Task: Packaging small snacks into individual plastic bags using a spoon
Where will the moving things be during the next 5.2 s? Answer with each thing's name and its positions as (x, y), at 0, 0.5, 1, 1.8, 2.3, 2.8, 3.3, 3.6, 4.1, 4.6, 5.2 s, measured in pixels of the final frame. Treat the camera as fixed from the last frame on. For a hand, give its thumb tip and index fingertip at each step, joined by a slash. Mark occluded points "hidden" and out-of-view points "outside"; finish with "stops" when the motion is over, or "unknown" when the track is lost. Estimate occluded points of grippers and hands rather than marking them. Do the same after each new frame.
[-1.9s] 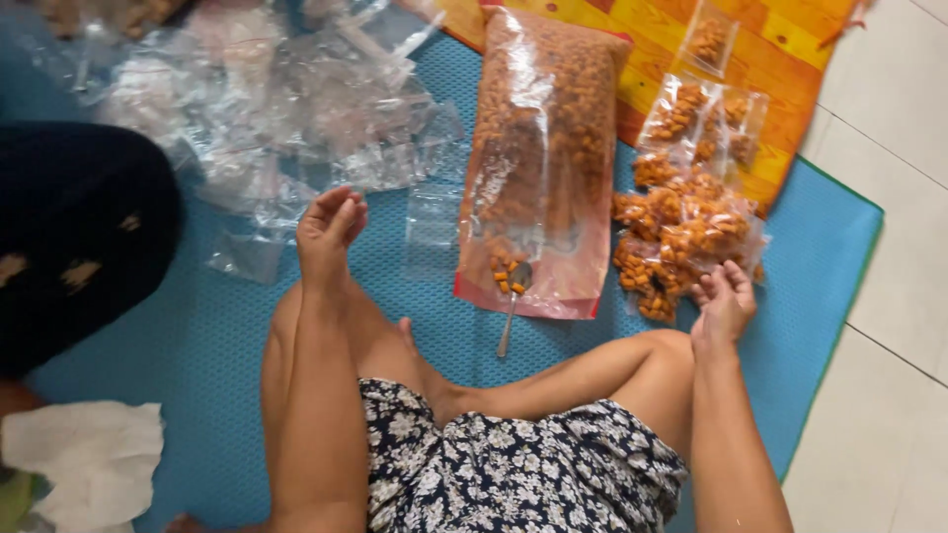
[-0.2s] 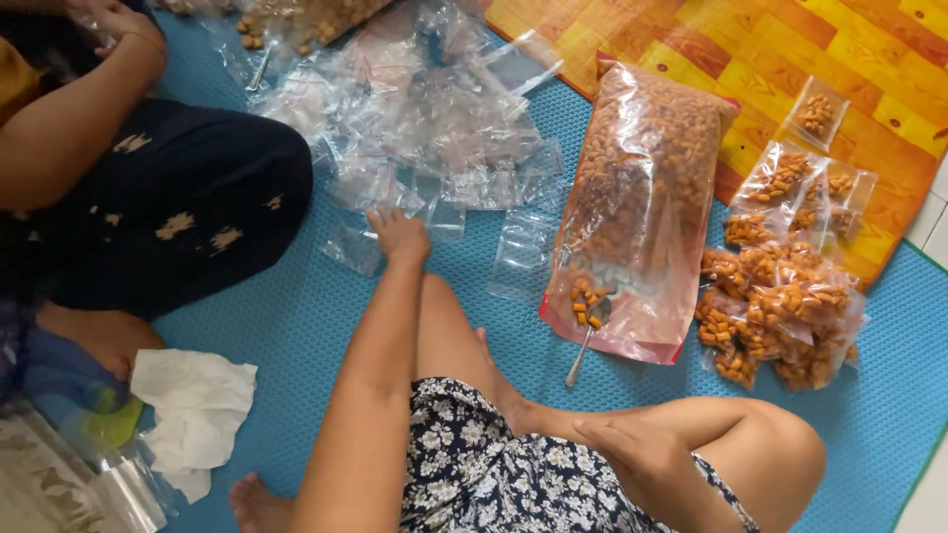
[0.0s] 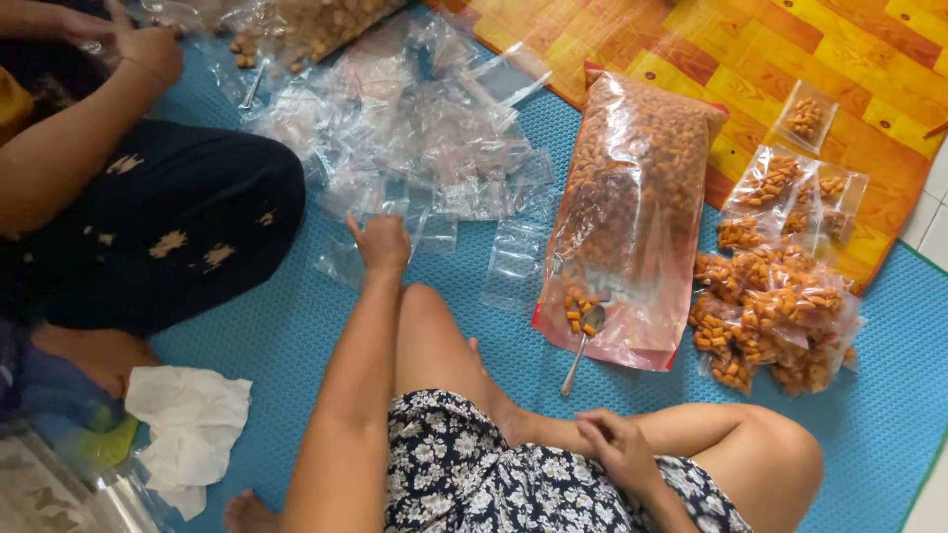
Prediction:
metal spoon: (584, 343) (584, 343) (584, 343) (584, 343) (584, 343) (584, 343) (569, 337) (572, 336) (588, 332) (561, 313) (565, 335)
small clear zip bag: (378, 212) (570, 377) (582, 390) (586, 390) (587, 377) (574, 352) (541, 311) (506, 287) (511, 286) (502, 282) (518, 291)
left hand: (403, 230)/(404, 225) (572, 372)/(571, 360) (581, 412)/(603, 348) (574, 390)/(587, 363) (577, 388)/(594, 352) (571, 373)/(578, 329) (558, 326)/(556, 297) (532, 290)/(519, 269) (537, 290)/(522, 266) (526, 284)/(512, 263) (549, 302)/(537, 271)
right hand: (583, 424)/(580, 432) (587, 384)/(580, 372) (575, 382)/(581, 385) (574, 389)/(579, 383) (579, 386)/(582, 378) (571, 371)/(579, 354) (556, 358)/(570, 354) (560, 357)/(573, 356) (582, 347)/(584, 349) (557, 311)/(561, 314) (567, 340)/(567, 337)

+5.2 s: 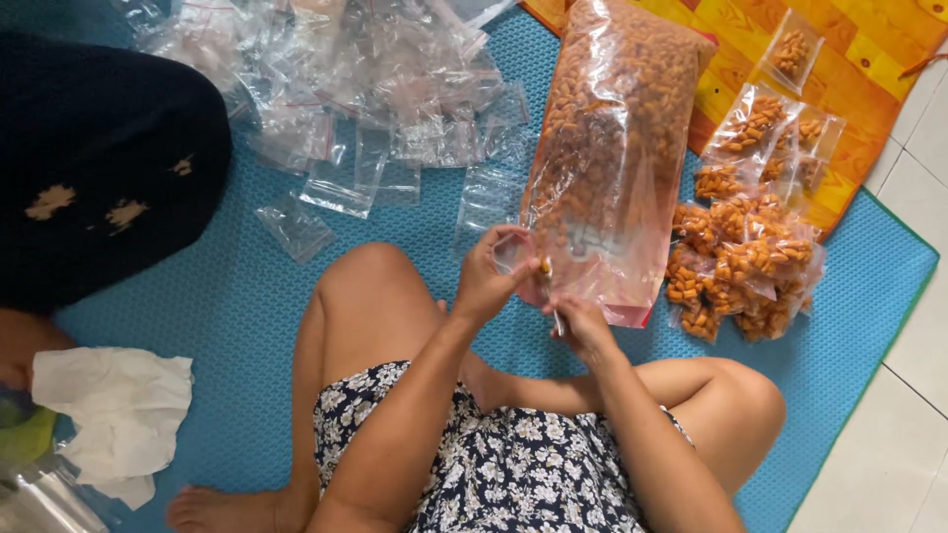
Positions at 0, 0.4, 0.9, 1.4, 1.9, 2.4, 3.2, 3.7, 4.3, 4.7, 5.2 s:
metal spoon: (551, 293) (554, 241) (592, 267) (594, 291) (584, 302) (579, 242) (593, 287) (593, 271) (576, 247) (583, 245) (590, 286)
small clear zip bag: (510, 255) (544, 303) (563, 284) (571, 282) (560, 272) (556, 262) (565, 272) (561, 271) (555, 261) (555, 261) (561, 269)
left hand: (543, 266)/(530, 232) (564, 331)/(569, 296) (573, 295)/(575, 270) (582, 293)/(580, 260) (570, 280)/(567, 249) (570, 267)/(557, 241) (571, 272)/(570, 247) (581, 283)/(570, 253) (568, 265)/(556, 246) (575, 259)/(559, 243) (566, 277)/(562, 247)
right hand: (551, 297)/(550, 293) (552, 224)/(556, 221) (603, 282)/(601, 278) (605, 301)/(606, 304) (595, 310)/(587, 300) (563, 228)/(571, 208) (612, 305)/(598, 291) (614, 302)/(605, 292) (564, 247)/(563, 238) (587, 249)/(581, 249) (610, 307)/(595, 292)

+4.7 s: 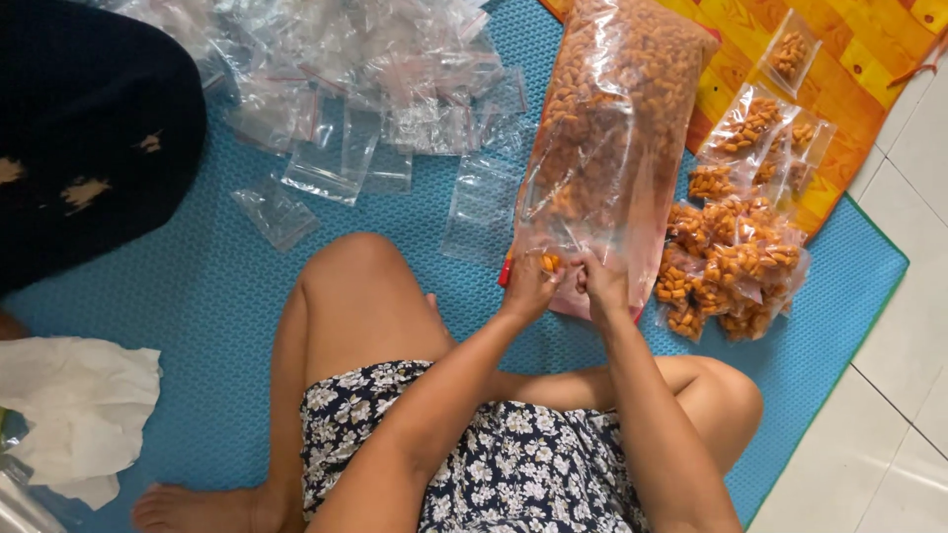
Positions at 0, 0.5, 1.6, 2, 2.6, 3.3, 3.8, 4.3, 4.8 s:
metal spoon: (576, 249) (584, 294) (609, 293) (589, 306) (576, 304) (567, 275) (604, 302) (606, 319) (615, 313)
small clear zip bag: (550, 266) (554, 274) (559, 279) (570, 301) (566, 289) (543, 282) (550, 289) (562, 284) (561, 286)
left hand: (569, 266)/(554, 248) (559, 283)/(556, 252) (574, 292)/(566, 265) (596, 315)/(593, 277) (586, 312)/(583, 268) (557, 292)/(554, 266) (564, 300)/(561, 266) (568, 302)/(568, 269) (571, 302)/(569, 269)
right hand: (580, 253)/(574, 252) (603, 316)/(589, 300) (612, 337)/(607, 305) (587, 329)/(592, 301) (582, 329)/(586, 303) (562, 289)/(559, 270) (618, 337)/(608, 321) (615, 378)/(601, 362) (626, 369)/(612, 363)

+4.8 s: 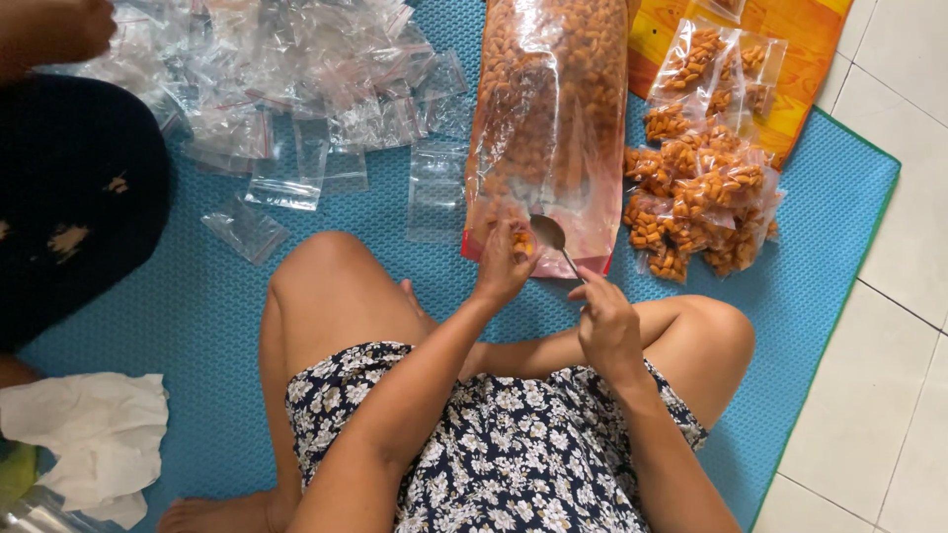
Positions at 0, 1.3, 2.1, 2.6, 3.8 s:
metal spoon: (564, 253) (546, 231) stops
small clear zip bag: (521, 244) (544, 268) (542, 280) (550, 261) (548, 271)
left hand: (534, 258)/(524, 226) (551, 263)/(550, 244) (555, 256)/(553, 246) (562, 275)/(555, 232) (557, 254)/(558, 245)
right hand: (589, 307)/(572, 303) (568, 259)/(557, 257) (565, 259)/(559, 247) (556, 261)/(559, 253) (564, 258)/(568, 251)

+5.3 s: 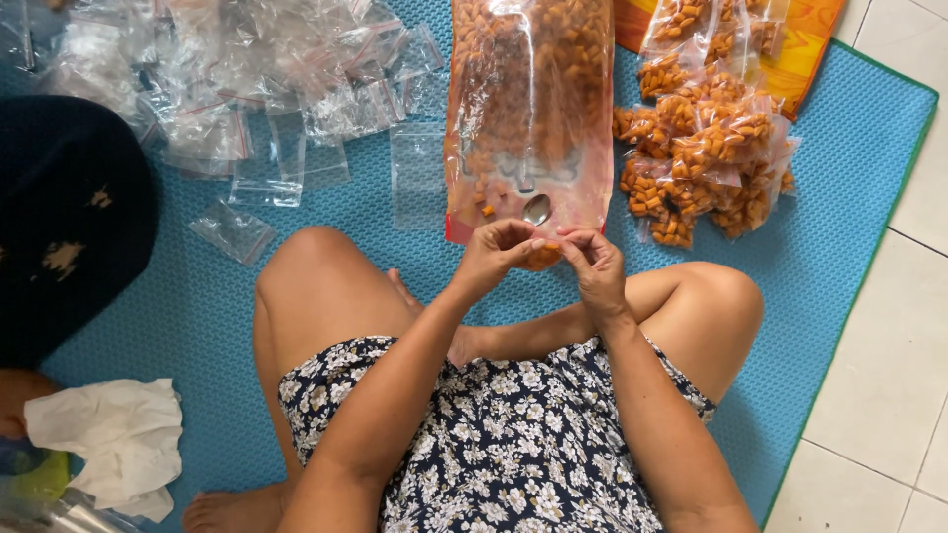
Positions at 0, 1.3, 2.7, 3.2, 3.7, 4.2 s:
small clear zip bag: (542, 252) (542, 257) (532, 248) (555, 241) (555, 250) (683, 187)
left hand: (546, 242)/(545, 231) (554, 255)/(553, 242) (525, 218)/(530, 219) (552, 253)/(539, 204) (543, 257)/(548, 231) (403, 227)/(396, 191)
right hand: (560, 241)/(563, 236) (548, 250)/(552, 247) (557, 249)/(560, 244) (539, 258)/(547, 241) (546, 260)/(554, 233) (665, 202)/(678, 186)

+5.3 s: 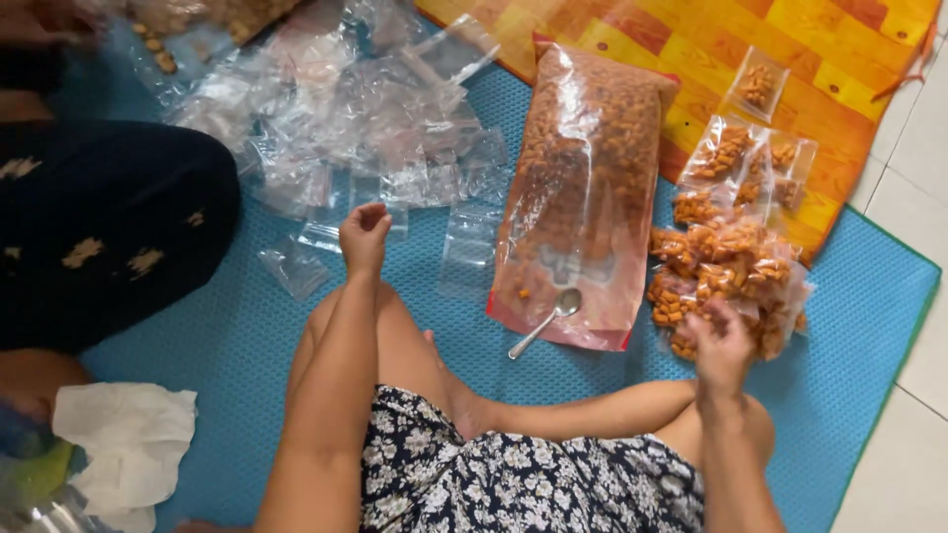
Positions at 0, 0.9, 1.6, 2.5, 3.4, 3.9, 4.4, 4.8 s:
small clear zip bag: (360, 204) (360, 204) (352, 202) (415, 266) (570, 327) (564, 337) (548, 364) (547, 364)
left hand: (392, 218)/(382, 205) (396, 223)/(397, 224) (401, 219)/(400, 206) (402, 254)/(398, 244) (543, 337)/(538, 311) (548, 367)/(558, 311) (552, 384)/(569, 354) (548, 362)/(554, 361)
right hand: (688, 316)/(709, 300) (644, 312)/(645, 299) (648, 311)/(648, 297) (586, 347)/(595, 312) (581, 323)/(578, 320) (546, 343)/(545, 337) (546, 356)/(544, 343) (544, 351)/(543, 349)

